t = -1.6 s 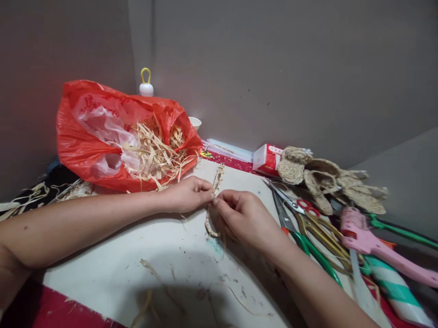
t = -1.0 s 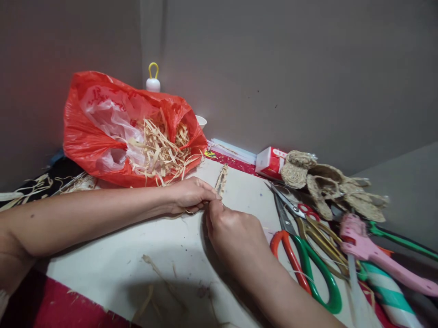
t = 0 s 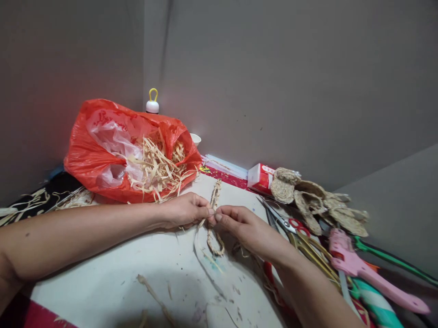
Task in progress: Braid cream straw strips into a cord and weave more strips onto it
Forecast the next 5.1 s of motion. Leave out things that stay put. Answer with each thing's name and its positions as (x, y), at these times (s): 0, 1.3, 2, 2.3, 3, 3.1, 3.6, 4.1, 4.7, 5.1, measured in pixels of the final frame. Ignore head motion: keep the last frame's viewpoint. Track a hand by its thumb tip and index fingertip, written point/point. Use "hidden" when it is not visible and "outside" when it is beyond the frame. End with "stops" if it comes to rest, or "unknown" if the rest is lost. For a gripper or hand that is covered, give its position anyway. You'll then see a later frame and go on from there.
left hand: (225, 212)/(214, 223) (206, 229)/(213, 229) (210, 213)/(208, 224) (208, 215)/(208, 226) (217, 217)/(212, 226) (218, 216)/(213, 224) (220, 215)/(213, 221) (220, 215)/(212, 222) (218, 221)/(213, 225) (212, 220)/(208, 227)
right hand: (213, 215)/(215, 226) (204, 210)/(216, 228) (209, 216)/(218, 225) (209, 221)/(216, 229) (222, 219)/(231, 235) (221, 220)/(228, 236) (214, 235)/(208, 236) (216, 273)/(230, 298) (211, 214)/(219, 227) (210, 215)/(222, 229)

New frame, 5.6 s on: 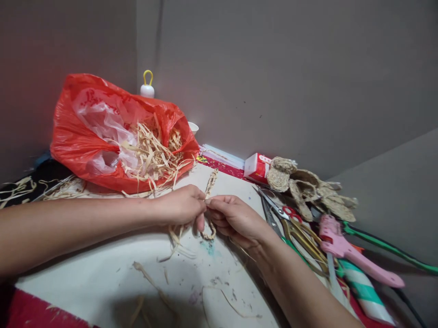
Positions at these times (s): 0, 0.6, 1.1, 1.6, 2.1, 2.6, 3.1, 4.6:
left hand: (206, 210)/(207, 220) (208, 218)/(208, 220) (205, 205)/(205, 215) (209, 205)/(202, 214) (208, 208)/(203, 214) (216, 203)/(203, 207) (217, 206)/(206, 210) (204, 208)/(203, 217)
right hand: (205, 202)/(220, 214) (204, 201)/(218, 213) (206, 205)/(210, 215) (202, 212)/(211, 221) (211, 211)/(220, 224) (204, 220)/(202, 229) (229, 209)/(221, 206) (201, 200)/(213, 215)

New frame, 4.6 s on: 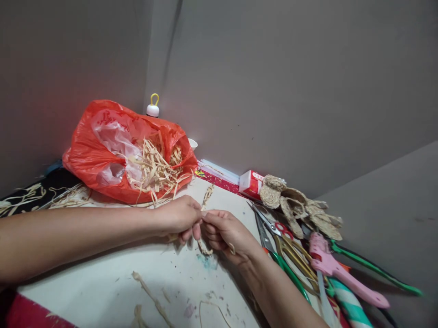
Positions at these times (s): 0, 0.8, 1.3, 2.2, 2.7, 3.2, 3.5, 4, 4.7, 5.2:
braided cream straw cord: (204, 212) (201, 218) (203, 218) (203, 213) (205, 213) (202, 227) (204, 225) (205, 222) (207, 221) (209, 217)
left hand: (202, 220)/(201, 229) (199, 191)/(200, 195) (204, 213)/(199, 228) (208, 219)/(198, 223) (215, 219)/(203, 225) (208, 223)/(197, 228) (209, 224)/(200, 229) (211, 224)/(199, 228) (209, 219)/(200, 225) (212, 220)/(201, 226)
right hand: (200, 213)/(210, 228) (201, 213)/(201, 222) (199, 221)/(202, 232) (200, 227)/(205, 244) (192, 251)/(194, 266) (200, 194)/(203, 215) (234, 234)/(235, 251) unknown

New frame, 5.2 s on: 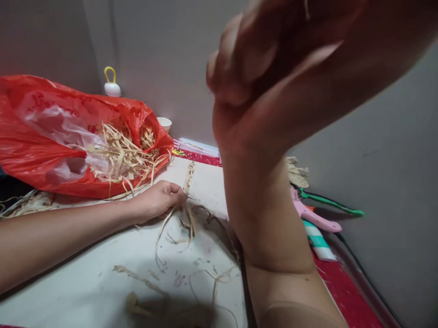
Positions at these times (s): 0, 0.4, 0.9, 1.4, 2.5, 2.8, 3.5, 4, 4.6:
long thin straw strip: (218, 278) (218, 278) (218, 278) (203, 251) (240, 269) (229, 257) (212, 239) (225, 251) (227, 263)

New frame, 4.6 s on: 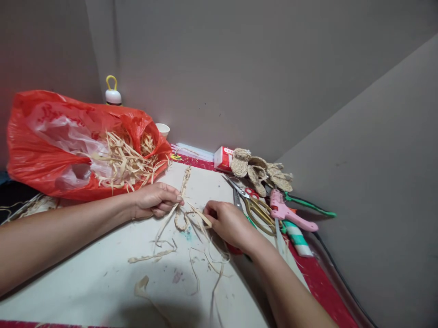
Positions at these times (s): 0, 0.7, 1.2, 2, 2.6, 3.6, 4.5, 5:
long thin straw strip: (220, 260) (223, 234) (220, 234) (202, 233) (185, 212) (190, 235) (182, 230) (175, 234)
right hand: (208, 216)/(208, 221) (217, 199)/(221, 203) (215, 196)/(214, 193) (193, 204)/(194, 201) (186, 205)/(187, 214) (136, 274)/(135, 285) (183, 205)/(186, 206) (184, 211)/(183, 203)

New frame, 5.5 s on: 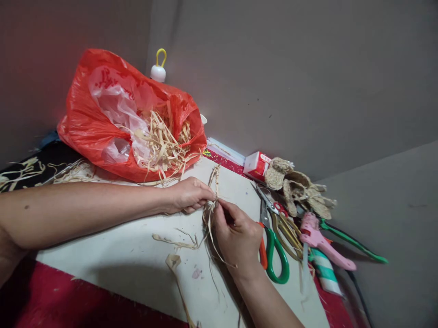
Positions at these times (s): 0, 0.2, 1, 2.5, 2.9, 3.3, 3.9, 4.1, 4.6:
long thin straw strip: (211, 235) (211, 234) (198, 231) (198, 219) (205, 223) (211, 227) (222, 232) (223, 233) (220, 241)
left hand: (219, 199)/(209, 202) (221, 198)/(211, 203) (216, 193)/(209, 201) (216, 201)/(211, 210) (216, 213)/(216, 217) (212, 217)/(215, 218) (218, 202)/(212, 213) (215, 201)/(211, 214) (219, 206)/(213, 214)
right hand: (219, 206)/(213, 200) (219, 204)/(214, 202) (209, 210)/(212, 197) (215, 200)/(220, 213) (216, 200)/(227, 218) (214, 202)/(221, 214) (218, 204)/(217, 212) (216, 205)/(215, 215) (213, 206)/(211, 218)

